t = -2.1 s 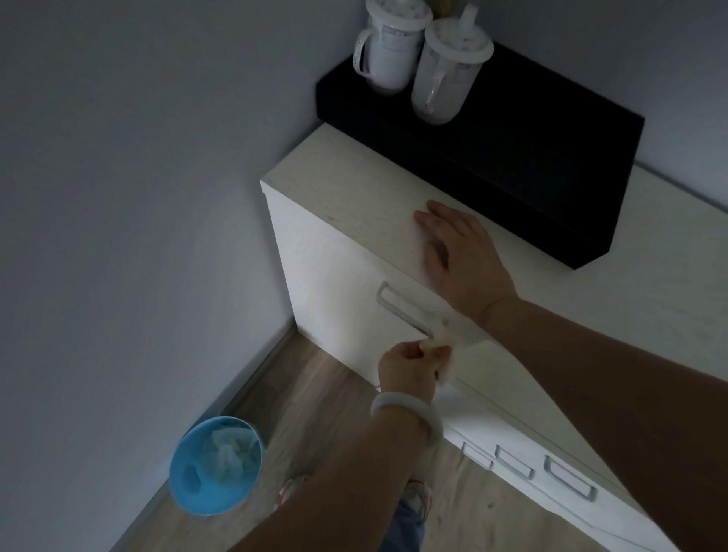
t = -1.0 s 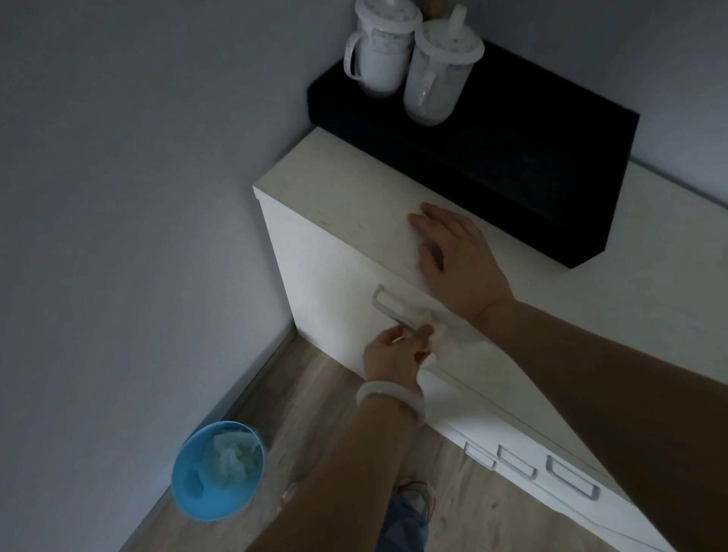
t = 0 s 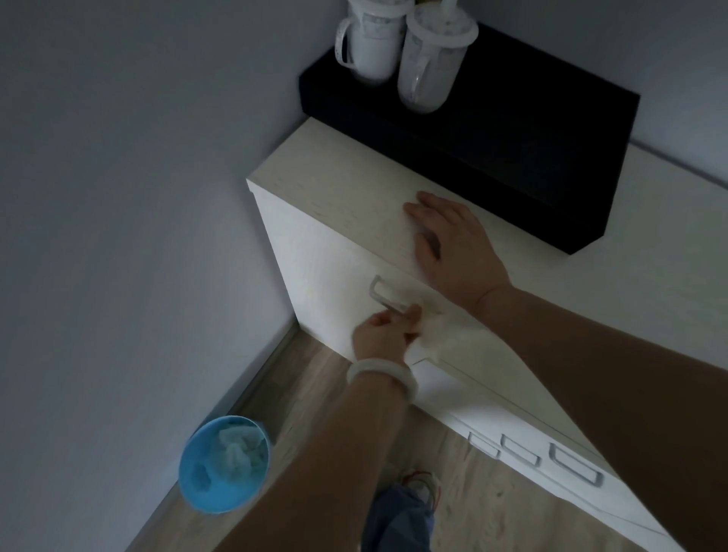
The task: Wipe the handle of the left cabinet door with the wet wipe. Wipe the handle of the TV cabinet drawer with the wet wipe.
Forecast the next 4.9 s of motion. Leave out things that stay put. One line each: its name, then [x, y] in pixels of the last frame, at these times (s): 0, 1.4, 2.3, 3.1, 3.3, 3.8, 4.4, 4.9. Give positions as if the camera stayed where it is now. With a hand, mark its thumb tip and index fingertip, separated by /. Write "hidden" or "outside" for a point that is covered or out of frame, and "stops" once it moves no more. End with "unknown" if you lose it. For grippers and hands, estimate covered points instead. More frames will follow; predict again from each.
white wet wipe: [425, 321] [369, 289] [411, 323] [276, 508] outside hidden hidden hidden
left hand: [420, 311]/[411, 312] [373, 278]/[361, 283] [414, 326]/[410, 326] [264, 503]/[264, 493] outside unknown
right hand: [421, 235]/[412, 204] [420, 234]/[412, 203] [422, 235]/[413, 203] [347, 451]/[330, 420] outside unknown

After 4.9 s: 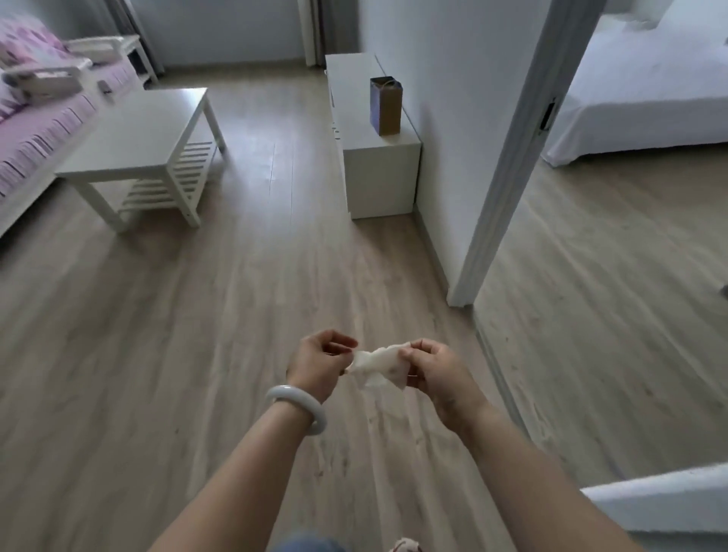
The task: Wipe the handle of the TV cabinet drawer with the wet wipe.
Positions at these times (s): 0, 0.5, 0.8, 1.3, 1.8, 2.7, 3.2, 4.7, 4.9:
white wet wipe: [379, 365] [308, 223] [295, 171] [297, 114] [278, 86] [301, 61] [306, 67] [333, 135] [333, 136]
left hand: [347, 359]/[355, 349] [288, 220]/[292, 211] [279, 168]/[282, 160] [288, 118]/[291, 124] [268, 79]/[271, 82] [299, 55]/[300, 56] [314, 64]/[312, 64] [340, 125]/[349, 127] [340, 125]/[349, 127]
right hand: [400, 351]/[396, 357] [319, 215]/[319, 216] [306, 166]/[305, 164] [304, 103]/[303, 98] [289, 81]/[288, 79] [309, 64]/[310, 61] [307, 65]/[310, 70] [337, 137]/[336, 138] [337, 138]/[336, 138]

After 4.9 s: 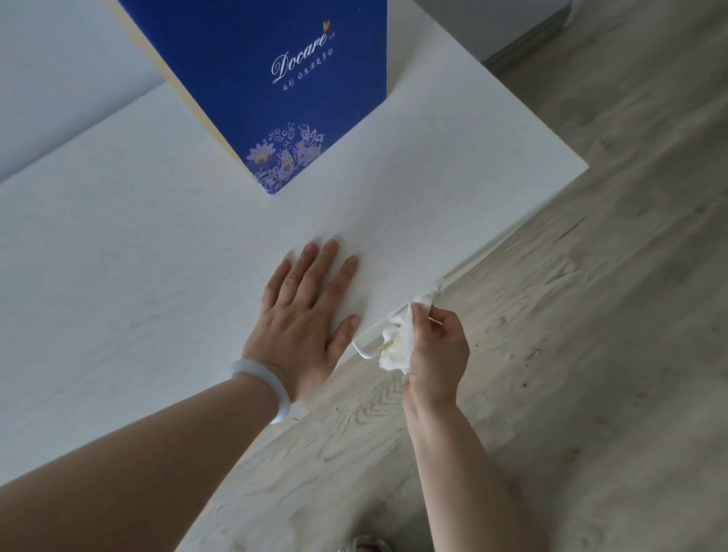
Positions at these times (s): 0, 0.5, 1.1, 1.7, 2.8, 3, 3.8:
white wet wipe: [400, 338] [397, 345] [383, 348] [386, 345] [358, 368] [393, 338] [438, 313]
right hand: [415, 305]/[415, 311] [418, 310]/[429, 320] [391, 314]/[393, 321] [393, 332]/[441, 312] [362, 348]/[360, 352] [406, 317]/[400, 319] [451, 299]/[450, 297]

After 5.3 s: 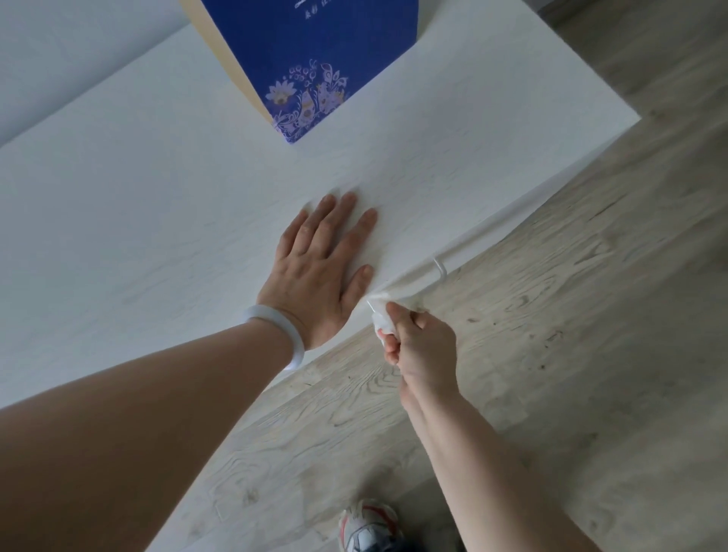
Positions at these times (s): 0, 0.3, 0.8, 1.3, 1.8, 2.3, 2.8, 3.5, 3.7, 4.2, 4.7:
white wet wipe: [382, 314] [368, 316] [375, 318] [391, 315] [373, 313] [373, 316] [440, 278] [439, 277] [440, 269] [439, 279] [404, 309]
right hand: [392, 303]/[391, 316] [367, 315]/[367, 332] [362, 319]/[376, 313] [395, 306]/[394, 304] [375, 301]/[374, 309] [374, 299]/[376, 301] [429, 266]/[444, 269] [440, 275]/[444, 279] [443, 259]/[447, 268] [441, 259]/[453, 271] [388, 297]/[398, 290]

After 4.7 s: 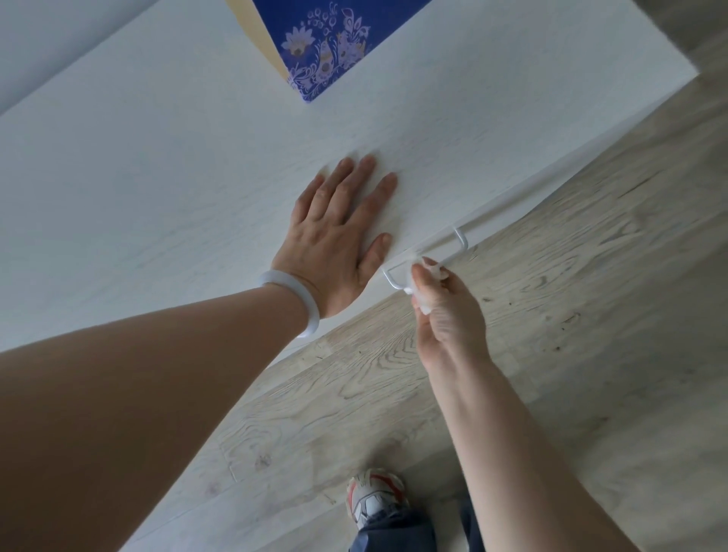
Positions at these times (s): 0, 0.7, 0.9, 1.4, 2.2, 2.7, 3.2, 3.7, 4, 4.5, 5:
white wet wipe: [422, 281] [451, 264] [412, 286] [455, 257] [406, 288] [463, 253] [455, 250] [454, 260] [451, 265] [453, 257] [453, 264]
right hand: [406, 268]/[416, 262] [435, 251]/[450, 241] [395, 275]/[405, 266] [438, 244]/[450, 237] [384, 277]/[400, 262] [458, 250]/[465, 233] [457, 243]/[464, 251] [470, 259]/[466, 253] [464, 245]/[464, 245] [460, 235]/[469, 238] [459, 238]/[476, 246]

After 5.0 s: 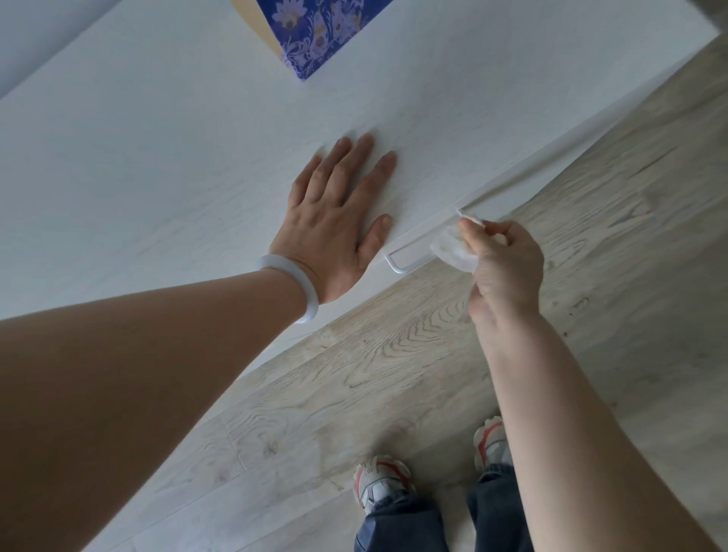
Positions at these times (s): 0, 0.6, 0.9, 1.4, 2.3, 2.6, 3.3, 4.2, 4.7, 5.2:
white wet wipe: [457, 246] [419, 268] [430, 258] [403, 272] [454, 236] [449, 242] [405, 271] [410, 275] [416, 273] [426, 262]
right hand: [463, 219]/[481, 227] [426, 242]/[440, 253] [440, 233]/[455, 244] [392, 254]/[413, 253] [456, 210]/[472, 208] [467, 225]/[465, 216] [411, 258]/[416, 270] [403, 270]/[414, 242] [416, 266]/[422, 236] [432, 250]/[440, 226]

